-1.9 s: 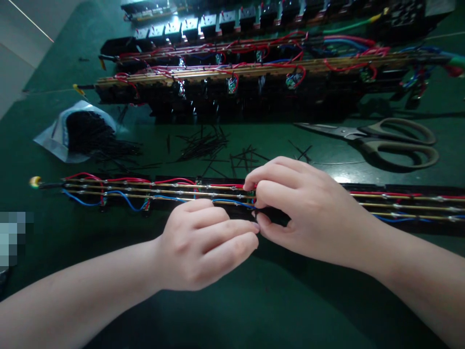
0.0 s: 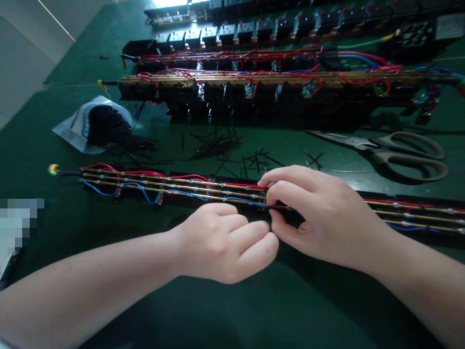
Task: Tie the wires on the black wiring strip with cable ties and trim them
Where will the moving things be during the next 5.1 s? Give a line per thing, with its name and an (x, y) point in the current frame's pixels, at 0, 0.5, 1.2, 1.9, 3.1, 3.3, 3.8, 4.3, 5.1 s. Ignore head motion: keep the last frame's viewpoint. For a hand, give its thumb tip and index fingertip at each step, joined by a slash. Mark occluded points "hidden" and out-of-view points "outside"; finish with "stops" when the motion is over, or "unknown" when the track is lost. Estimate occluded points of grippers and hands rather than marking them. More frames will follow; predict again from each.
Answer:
black wiring strip with brass rods and red and blue wires: (266, 200) (268, 199) (265, 197) (267, 195) (261, 194) stops
left hand: (272, 240)/(265, 237) (273, 244)/(265, 241) (276, 245)/(266, 244) (199, 198)/(195, 182) (116, 131)/(139, 126) (132, 146)/(152, 136) (145, 141)/(151, 144) (173, 151)/(178, 156) (175, 150)/(175, 155)
right hand: (276, 202)/(273, 208) (279, 203)/(265, 190) (267, 201)/(258, 187) (272, 198)/(265, 189) (214, 197)/(204, 179) (214, 196)/(204, 179) (217, 195)/(204, 179) (214, 197)/(206, 183) (213, 196)/(207, 183)

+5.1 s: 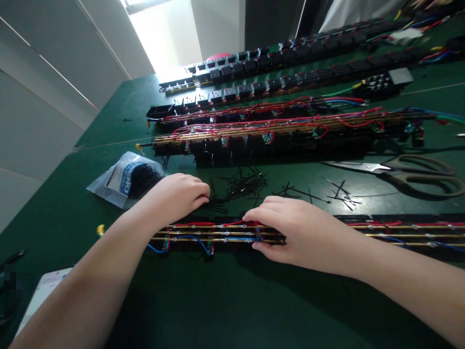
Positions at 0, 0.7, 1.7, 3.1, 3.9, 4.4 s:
black cable tie: hidden (212, 200) (229, 197) (256, 211) (261, 203) (267, 217)
left hand: (206, 196)/(204, 200) (206, 197)/(205, 200) (223, 198)/(222, 202) (249, 224)/(242, 215) (240, 207)/(246, 209) (247, 219)/(253, 223)
right hand: (256, 241)/(246, 228) (254, 243)/(247, 228) (252, 229)/(244, 216) (265, 200)/(264, 203) (270, 196)/(275, 202) (273, 200)/(280, 207)

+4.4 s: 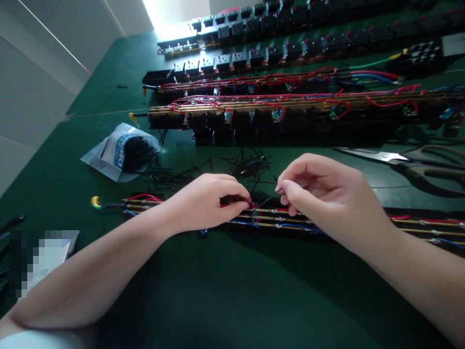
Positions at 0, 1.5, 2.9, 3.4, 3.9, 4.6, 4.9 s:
black cable tie: (267, 200) (258, 213) (258, 202) (256, 198) stops
left hand: (246, 200)/(252, 205) (244, 205)/(252, 207) (248, 194)/(257, 200) (248, 192)/(257, 191) (249, 195)/(257, 200) (246, 194)/(256, 197) (247, 192)/(256, 194)
right hand: (277, 182)/(283, 191) (272, 219)/(270, 231) (266, 208)/(267, 214) (261, 202)/(262, 208) (259, 199)/(262, 204) stops

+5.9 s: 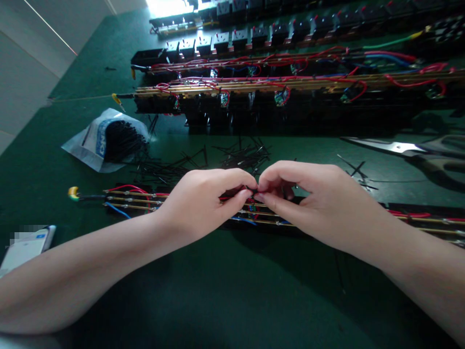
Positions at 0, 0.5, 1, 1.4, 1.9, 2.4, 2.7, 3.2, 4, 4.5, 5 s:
left hand: (244, 187)/(256, 188) (244, 187)/(256, 187) (244, 187)/(258, 187) (242, 191)/(251, 193) (243, 189)/(251, 194) (243, 191)/(252, 194) (242, 191)/(251, 196) (242, 191)/(252, 194) (243, 193)/(250, 198) (242, 189)/(252, 196) (248, 191)/(255, 194)
right hand: (262, 194)/(263, 199) (268, 195)/(264, 199) (267, 193)/(260, 197) (271, 192)/(266, 198) (268, 195)/(261, 199) (269, 191)/(264, 201) (272, 196)/(266, 205) (268, 196)/(264, 205) (269, 197)/(268, 206) (267, 195)/(265, 206) (268, 194)/(266, 204)

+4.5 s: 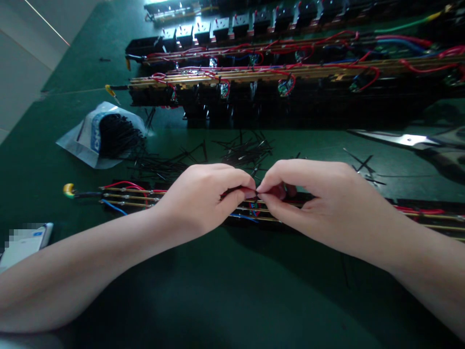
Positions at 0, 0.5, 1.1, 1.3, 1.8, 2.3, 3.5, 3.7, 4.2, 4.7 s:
black cable tie: (257, 193) (258, 190) (259, 191) (259, 191) (259, 192) (260, 190) (258, 180) (258, 181) (253, 183) (251, 183)
left hand: (243, 185)/(253, 192) (249, 187)/(257, 190) (247, 186)/(257, 190) (247, 189)/(258, 191) (248, 188)/(256, 194) (249, 189)/(254, 196) (246, 192)/(253, 201) (251, 189)/(257, 195) (251, 186)/(252, 195) (254, 183)/(253, 191)
right hand: (269, 192)/(267, 203) (270, 190)/(269, 201) (269, 189)/(265, 202) (272, 190)/(269, 204) (271, 190)/(269, 203) (275, 186)/(273, 196) (271, 177)/(274, 185) (269, 181)/(268, 189) (277, 183)/(267, 195) (278, 185)/(258, 205)

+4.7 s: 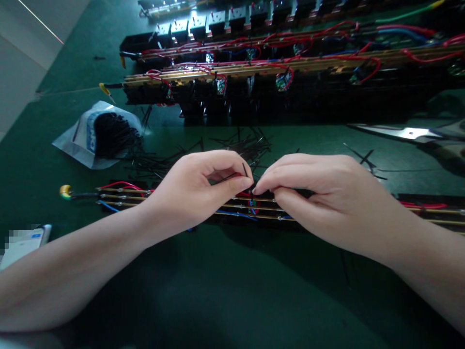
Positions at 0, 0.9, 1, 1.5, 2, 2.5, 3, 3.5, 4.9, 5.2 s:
black cable tie: (249, 180) (249, 181) (249, 181) (249, 182) (253, 180) (251, 167) (255, 173) (256, 168) (281, 176) (274, 181)
left hand: (252, 180)/(251, 188) (252, 180)/(248, 190) (253, 181)/(247, 190) (253, 183)/(249, 193) (254, 178)/(255, 183) (230, 174)/(240, 181) (237, 180)/(247, 184) (251, 172)/(250, 178) (250, 184)/(236, 196) (261, 187)/(254, 200)
right hand: (277, 182)/(257, 202) (277, 183)/(258, 205) (278, 183)/(259, 204) (274, 184)/(259, 207) (273, 186)/(263, 209) (275, 182)/(262, 197) (268, 172)/(259, 185) (271, 168)/(257, 172) (286, 155)/(285, 167) (279, 164)/(275, 177)

